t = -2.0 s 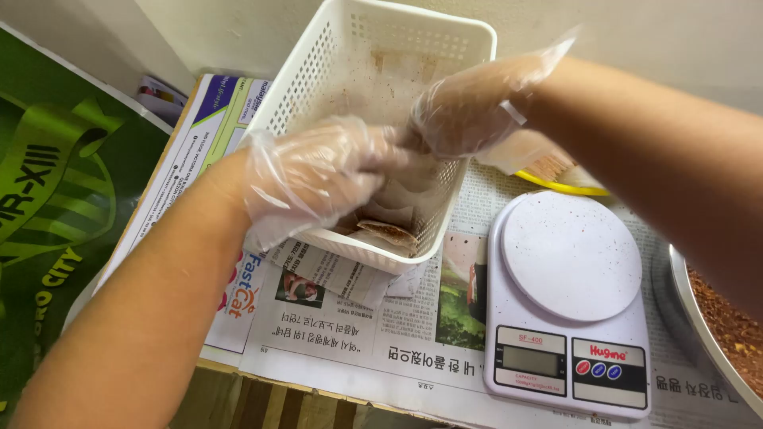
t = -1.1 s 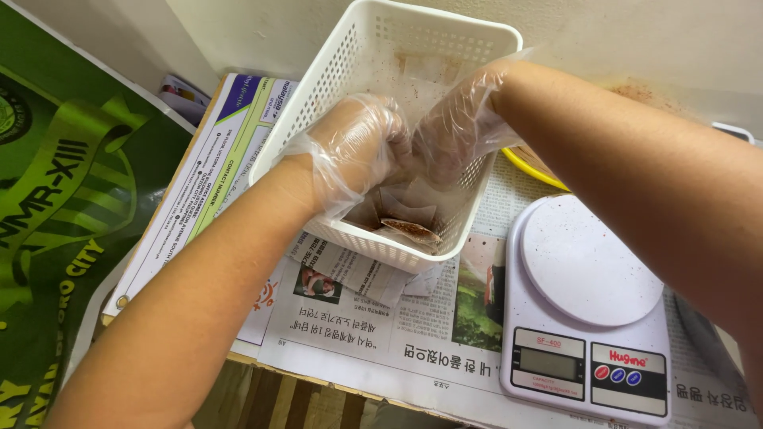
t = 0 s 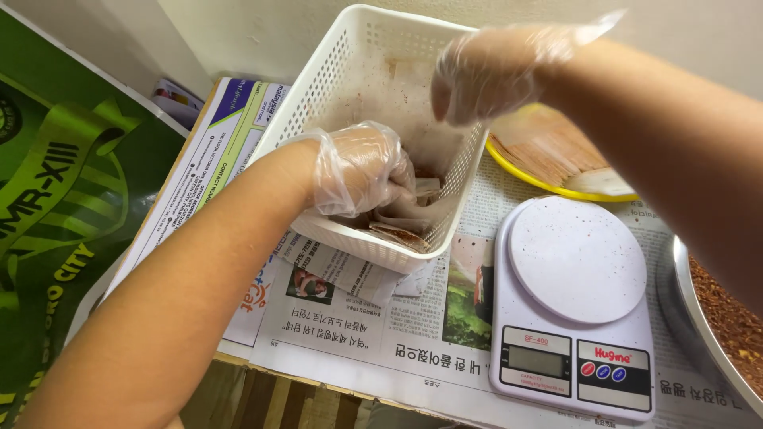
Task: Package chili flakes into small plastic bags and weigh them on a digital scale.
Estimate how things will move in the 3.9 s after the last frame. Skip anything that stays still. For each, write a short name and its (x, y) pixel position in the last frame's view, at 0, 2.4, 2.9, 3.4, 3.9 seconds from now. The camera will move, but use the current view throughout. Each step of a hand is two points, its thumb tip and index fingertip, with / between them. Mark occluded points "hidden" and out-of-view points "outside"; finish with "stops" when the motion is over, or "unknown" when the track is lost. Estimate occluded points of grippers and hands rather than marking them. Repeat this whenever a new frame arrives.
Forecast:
left hand: (401, 200)/(403, 207) (449, 179)/(447, 138) (417, 256)/(436, 193) (436, 193)/(427, 193) (428, 201)/(414, 130)
right hand: (462, 113)/(443, 125) (457, 91)/(442, 100) (454, 120)/(475, 117) (445, 148)/(456, 161) (440, 140)/(459, 148)

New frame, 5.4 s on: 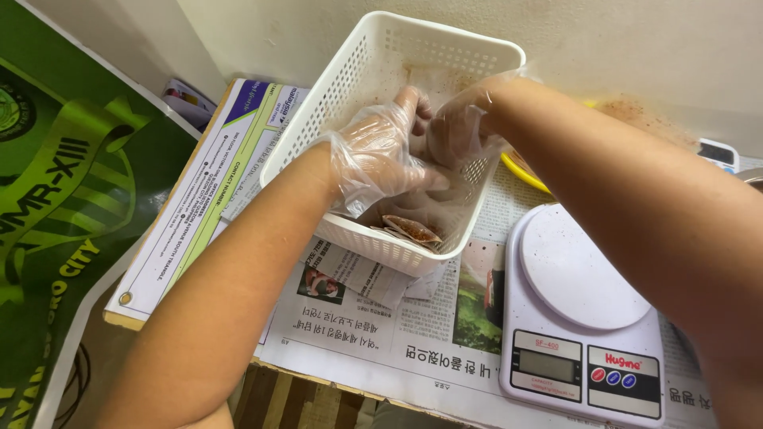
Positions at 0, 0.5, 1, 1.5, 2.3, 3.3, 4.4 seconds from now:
left hand: (445, 191)/(428, 122) (438, 175)/(429, 82) (436, 168)/(431, 103) (426, 190)/(465, 170) (443, 207)/(470, 192) (424, 181)/(446, 181) (456, 200)/(465, 150)
right hand: (456, 158)/(457, 171) (455, 167)/(450, 167) (432, 155)/(456, 162) (479, 101)/(485, 105) (483, 36)/(481, 53) (400, 83)/(440, 95) (454, 79)/(478, 81)

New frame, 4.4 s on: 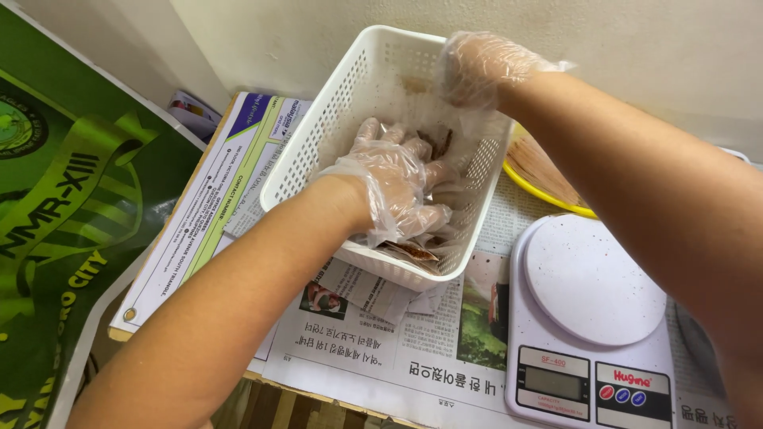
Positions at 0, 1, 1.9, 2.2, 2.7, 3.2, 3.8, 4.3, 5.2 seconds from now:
left hand: (451, 212)/(461, 160) (444, 210)/(456, 180) (444, 213)/(446, 179) (443, 210)/(444, 176) (443, 210)/(446, 175) (454, 152)/(443, 124) (432, 166)/(427, 144) (446, 141)/(452, 135) (580, 149)/(593, 144)
right hand: (450, 87)/(475, 90) (437, 126)/(444, 126) (456, 67)/(455, 72) (466, 113)/(464, 122) (445, 132)/(454, 131) (459, 141)/(456, 143) (533, 99)/(485, 68) outside outside

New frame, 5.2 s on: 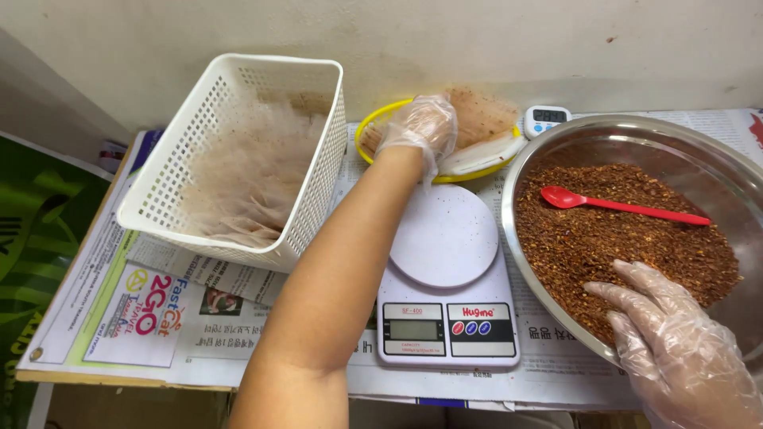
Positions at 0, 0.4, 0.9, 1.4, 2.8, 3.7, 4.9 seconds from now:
red plastic spoon: (620, 206) (620, 206) (620, 206) (620, 206) (608, 209) (632, 196) (644, 163)
small clear plastic bag: hidden hidden hidden hidden (525, 169) (513, 179) (590, 207)
left hand: (432, 130)/(443, 124) (442, 115)/(438, 121) (434, 141)/(435, 138) (429, 146)/(438, 133) (507, 158)/(512, 170) (489, 161)/(497, 178) (582, 188)/(612, 163)
right hand: (618, 324)/(593, 287) (618, 324)/(601, 286) (615, 322)/(597, 287) (617, 324)/(597, 288) (617, 217)/(616, 211) (612, 195)/(602, 189) (675, 204)/(674, 146)

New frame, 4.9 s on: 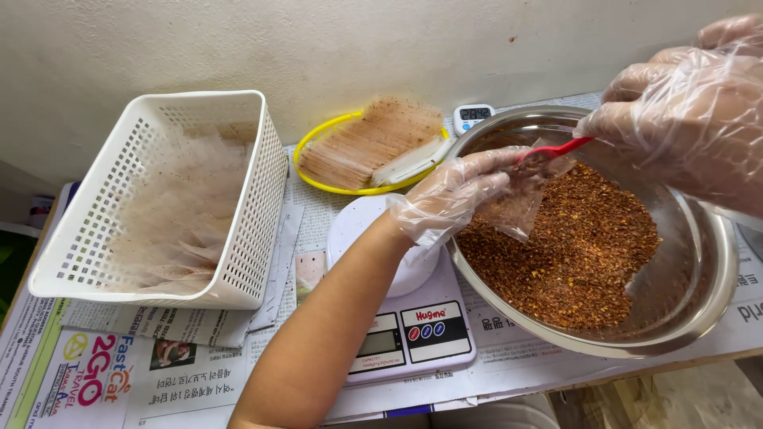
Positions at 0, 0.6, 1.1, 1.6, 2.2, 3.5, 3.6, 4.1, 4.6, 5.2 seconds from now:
red plastic spoon: (575, 144) (594, 162) (566, 139) (563, 188) hidden hidden hidden hidden hidden hidden
small clear plastic bag: (519, 197) (533, 197) (524, 186) (455, 177) (394, 209) (398, 234) (399, 233) (343, 233) (207, 82) (251, 107)
left hand: (508, 180)/(532, 152) (497, 227)/(560, 162) (497, 233)/(527, 172) (453, 211)/(463, 187) (393, 220)/(372, 166) (376, 272)/(369, 260) (374, 272)/(370, 258) (362, 247)/(322, 188) (185, 234)/(198, 101) (273, 144)/(274, 114)
right hand: (588, 184)/(579, 131) (613, 168)/(588, 153) (593, 161)/(570, 115) (574, 194)/(559, 193) (397, 200)/(379, 149) (399, 207)/(420, 201) (403, 207)/(416, 200) (358, 217)/(362, 205) (256, 62)/(206, 50) (251, 85)/(230, 82)

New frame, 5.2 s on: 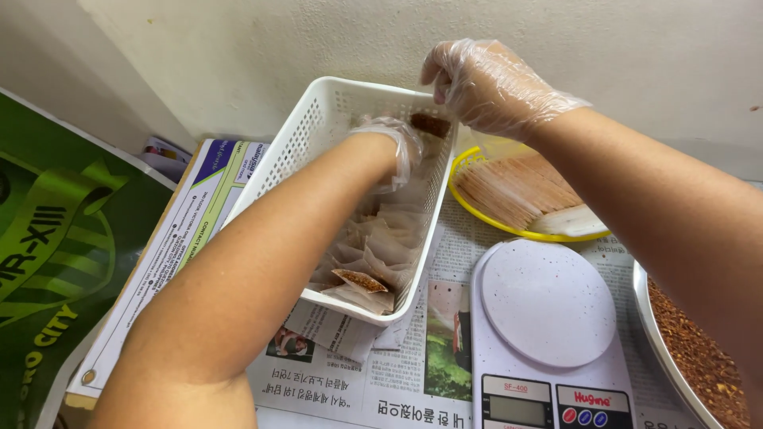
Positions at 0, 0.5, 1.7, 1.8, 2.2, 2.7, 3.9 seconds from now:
small clear plastic bag: (430, 119) (425, 126) (387, 152) (390, 152) hidden hidden hidden
left hand: (438, 162)/(436, 128) (395, 185)/(398, 180) (384, 195)/(381, 156) (380, 179)/(390, 125) (390, 168)/(405, 164) (430, 190)/(482, 102) (542, 179)/(548, 173)
right hand: (452, 101)/(427, 92) (448, 98)/(422, 97) (420, 193)/(419, 180) (414, 184)/(409, 175) (474, 89)/(429, 99) (719, 377)/(707, 300) (756, 428)/(749, 363)

